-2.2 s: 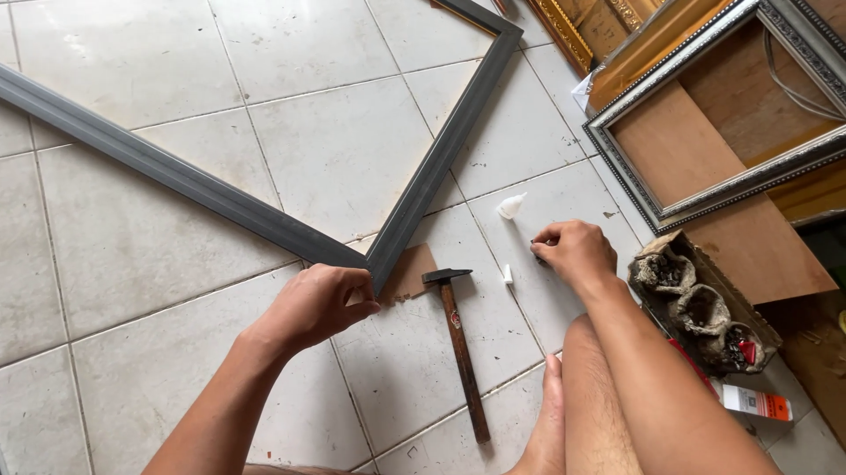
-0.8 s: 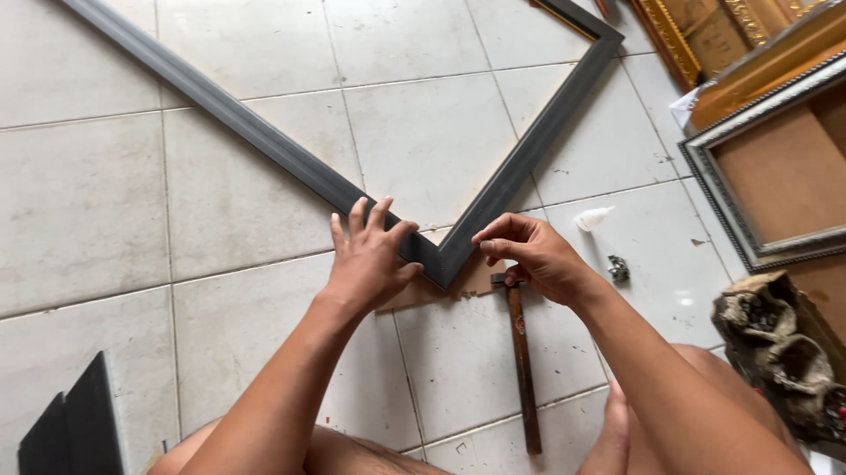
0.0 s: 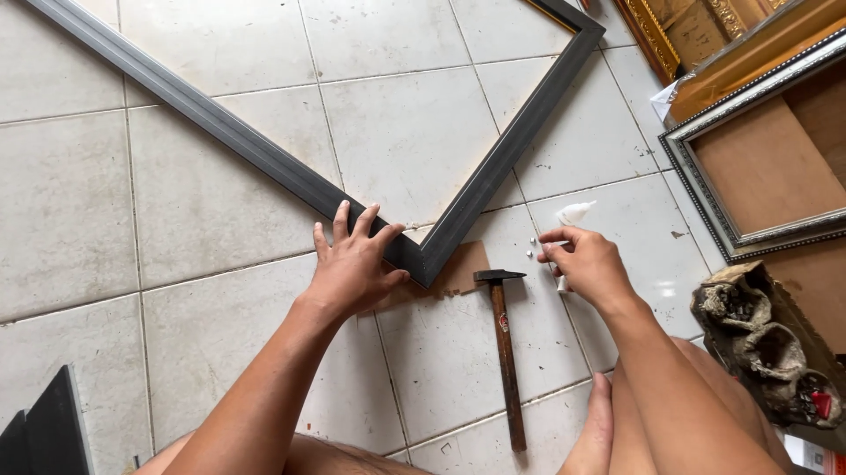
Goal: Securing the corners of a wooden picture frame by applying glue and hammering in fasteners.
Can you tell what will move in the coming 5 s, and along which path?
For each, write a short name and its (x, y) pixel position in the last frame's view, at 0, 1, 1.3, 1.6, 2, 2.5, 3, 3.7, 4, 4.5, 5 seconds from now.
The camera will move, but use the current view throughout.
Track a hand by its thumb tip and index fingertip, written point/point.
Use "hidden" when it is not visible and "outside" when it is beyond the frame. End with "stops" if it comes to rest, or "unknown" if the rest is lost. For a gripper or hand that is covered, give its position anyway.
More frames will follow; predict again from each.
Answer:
hammer with wooden handle: (506, 354) (506, 354) (506, 354) (506, 354) (506, 354) (501, 356) (482, 309) (474, 303) (471, 311) (490, 298) (480, 298)
small metal fastener: (538, 247) (432, 253) (424, 259) (423, 261) (421, 265) (419, 268) (419, 268) (419, 268) hidden hidden hidden
left hand: (404, 278)/(399, 232) (403, 278)/(396, 233) (404, 277)/(397, 233) (405, 276)/(397, 231) (403, 277)/(396, 232) (429, 276)/(396, 208) (429, 283)/(383, 209) (430, 284)/(377, 210) (427, 284)/(376, 213) (437, 303)/(411, 245) (428, 277)/(397, 206)
right hand: (550, 252)/(542, 242) (438, 256)/(432, 249) (429, 258)/(415, 243) (429, 259)/(418, 220) (430, 259)/(421, 215) (485, 334)/(508, 306) (460, 297)/(453, 247) (451, 286)/(441, 237) (449, 298)/(435, 253) (474, 286)/(471, 241) (468, 282)/(456, 233)

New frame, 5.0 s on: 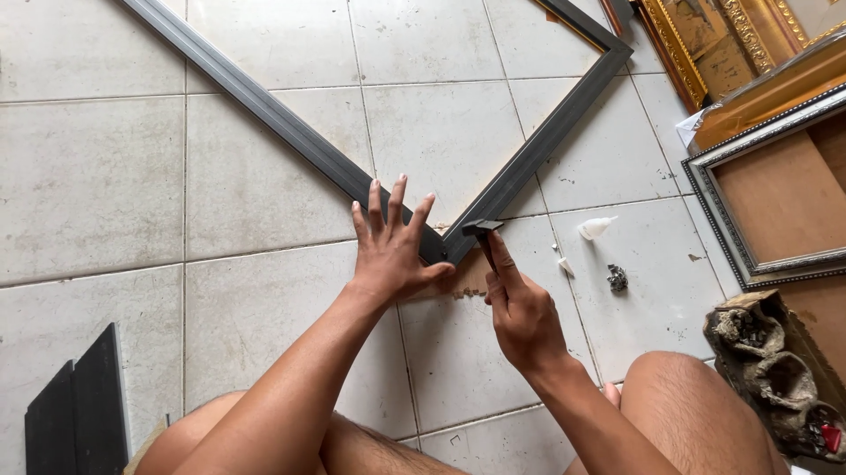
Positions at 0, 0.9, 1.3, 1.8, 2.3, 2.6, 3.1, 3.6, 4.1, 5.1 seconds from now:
hammer with wooden handle: (508, 290) (494, 293) (496, 292) (539, 338) (524, 351) stops
small metal fastener: hidden hidden hidden hidden hidden (562, 236) (468, 231) (438, 250) stops
left hand: (452, 271)/(429, 200) (447, 270)/(412, 198) (447, 269)/(412, 197) (450, 260)/(418, 211) (438, 258)/(425, 219) (421, 266)/(434, 225) (414, 257)/(425, 214) stops
right hand: (495, 275)/(488, 228) (475, 278)/(466, 235) (475, 281)/(467, 235) (518, 300)/(524, 316) (561, 254)/(559, 245) (564, 227)/(561, 230) (471, 233)/(469, 225) (445, 258)/(436, 251) (439, 266)/(435, 238) (448, 256)/(443, 248)

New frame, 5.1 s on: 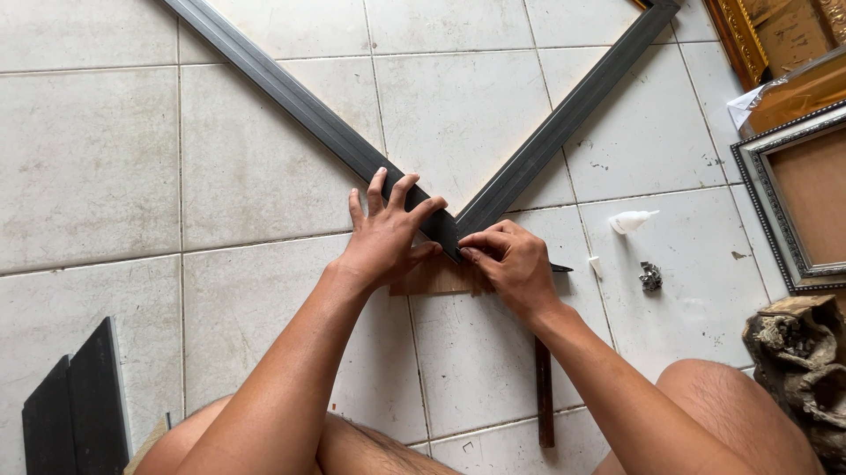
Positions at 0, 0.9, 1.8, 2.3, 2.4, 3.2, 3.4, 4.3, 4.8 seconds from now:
large dark gray picture frame: (272, 79) (272, 79) (272, 79) (272, 79) (272, 79) (272, 79) (272, 79) (249, 71) (245, 71)
hammer with wooden handle: (543, 356) (563, 329) (506, 299) (515, 278) (519, 281) (504, 293) (505, 287) (460, 365) (460, 365)
left hand: (436, 250)/(439, 203) (441, 233)/(410, 171) (443, 236)/(393, 163) (442, 234)/(393, 159) (443, 234)/(393, 160) (443, 234)/(392, 159) (443, 235)/(391, 159) (326, 135)/(346, 164) (326, 128)/(327, 138)
right hand: (468, 249)/(462, 241) (544, 315)/(538, 289) (494, 303)/(474, 252) (505, 286)/(491, 231) (510, 289)/(508, 240) (495, 300)/(480, 249) (494, 295)/(484, 243) (412, 230)/(408, 179) (408, 195)/(380, 138)

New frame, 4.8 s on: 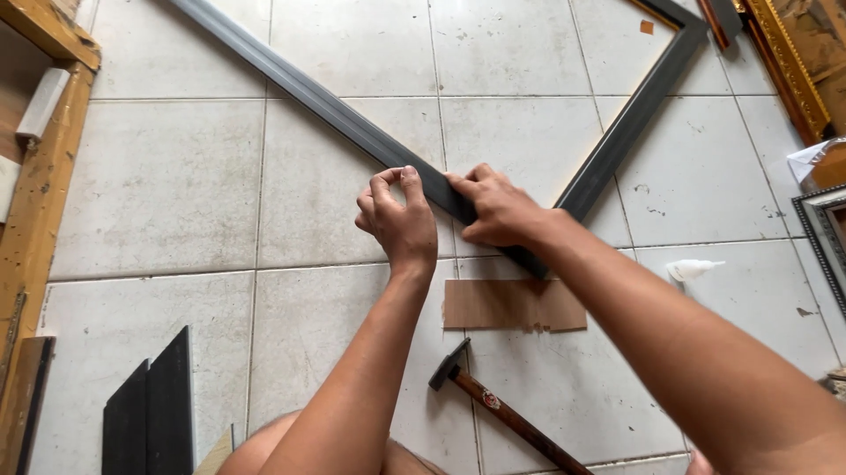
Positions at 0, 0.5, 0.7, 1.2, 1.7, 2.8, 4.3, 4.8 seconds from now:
large dark gray picture frame: (337, 115) (386, 112) (418, 132) (424, 136) (489, 111) (582, 110) (616, 116) (602, 134)
left hand: (409, 169)/(406, 178) (398, 161)/(393, 166) (344, 148)/(320, 151) (311, 147)/(299, 160) (321, 151)/(298, 153) (450, 287)/(467, 252) (514, 297)/(510, 279) (505, 294)/(508, 276)
right hand: (474, 234)/(447, 177) (596, 187)/(557, 146) (598, 169)/(591, 133) (438, 145)/(398, 116) (503, 107)/(494, 90) (553, 252)/(551, 211) (720, 312)/(722, 298) (723, 321)/(719, 320)

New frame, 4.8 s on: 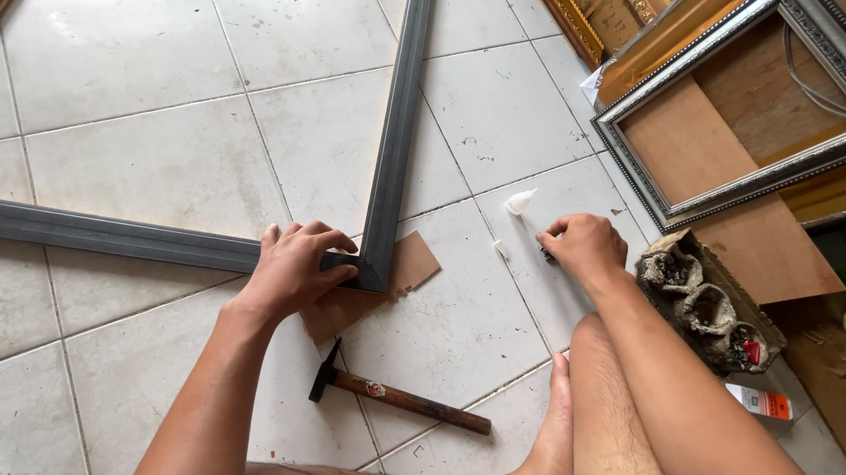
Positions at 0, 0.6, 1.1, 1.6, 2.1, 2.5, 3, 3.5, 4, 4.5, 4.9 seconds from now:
hammer with wooden handle: (397, 398) (397, 398) (397, 398) (397, 398) (397, 398) (397, 398) (427, 268) (428, 271) (420, 290) (420, 290) (420, 279)
small metal fastener: (542, 241) (488, 246) (354, 256) (354, 258) (355, 267) (355, 267) (355, 267) (355, 267) hidden hidden hidden
left hand: (351, 273)/(353, 255) (349, 266)/(349, 250) (344, 266)/(343, 250) (346, 271)/(343, 250) (343, 260)/(340, 240) (340, 256)/(314, 205) (347, 261)/(307, 207) (347, 261)/(292, 203) stops
right hand: (548, 241)/(547, 240) (498, 245)/(498, 244) (373, 257)/(364, 250) (367, 258)/(361, 253) (371, 245)/(370, 228) (372, 398)/(362, 354) (404, 273)/(388, 236) (402, 271)/(372, 237) (396, 287)/(362, 255) (399, 285)/(366, 253) (399, 271)/(369, 237)

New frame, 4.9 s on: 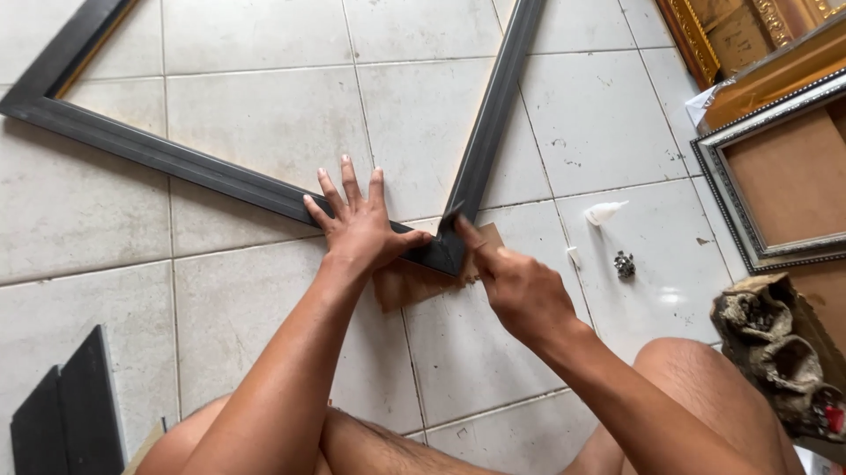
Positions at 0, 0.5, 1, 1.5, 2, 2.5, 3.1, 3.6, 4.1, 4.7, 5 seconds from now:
hammer with wooden handle: (494, 268) (493, 276) (535, 297) (534, 306) (534, 306) (534, 306) (534, 306) (534, 306) (534, 306) (511, 291) (499, 288)
small metal fastener: hidden hidden hidden hidden (627, 252) (526, 231) (446, 244) (444, 246) stops
left hand: (425, 238)/(378, 175) (426, 238)/(378, 175) (435, 238)/(393, 178) (415, 223)/(396, 183) (410, 225)/(398, 186) (426, 260)/(420, 203) (417, 275)/(423, 207) (417, 274)/(423, 206) (428, 254)/(419, 201) (425, 244)/(391, 178) (427, 243)/(385, 175)
right hand: (479, 256)/(454, 218) (476, 269)/(452, 231) (528, 272)/(525, 250) (646, 250)/(645, 241) (634, 260)/(625, 251) (526, 236)/(520, 226) (453, 244)/(445, 206) (454, 247)/(443, 203) (521, 279)/(534, 241) (494, 284)/(487, 234) (477, 280)/(466, 238)

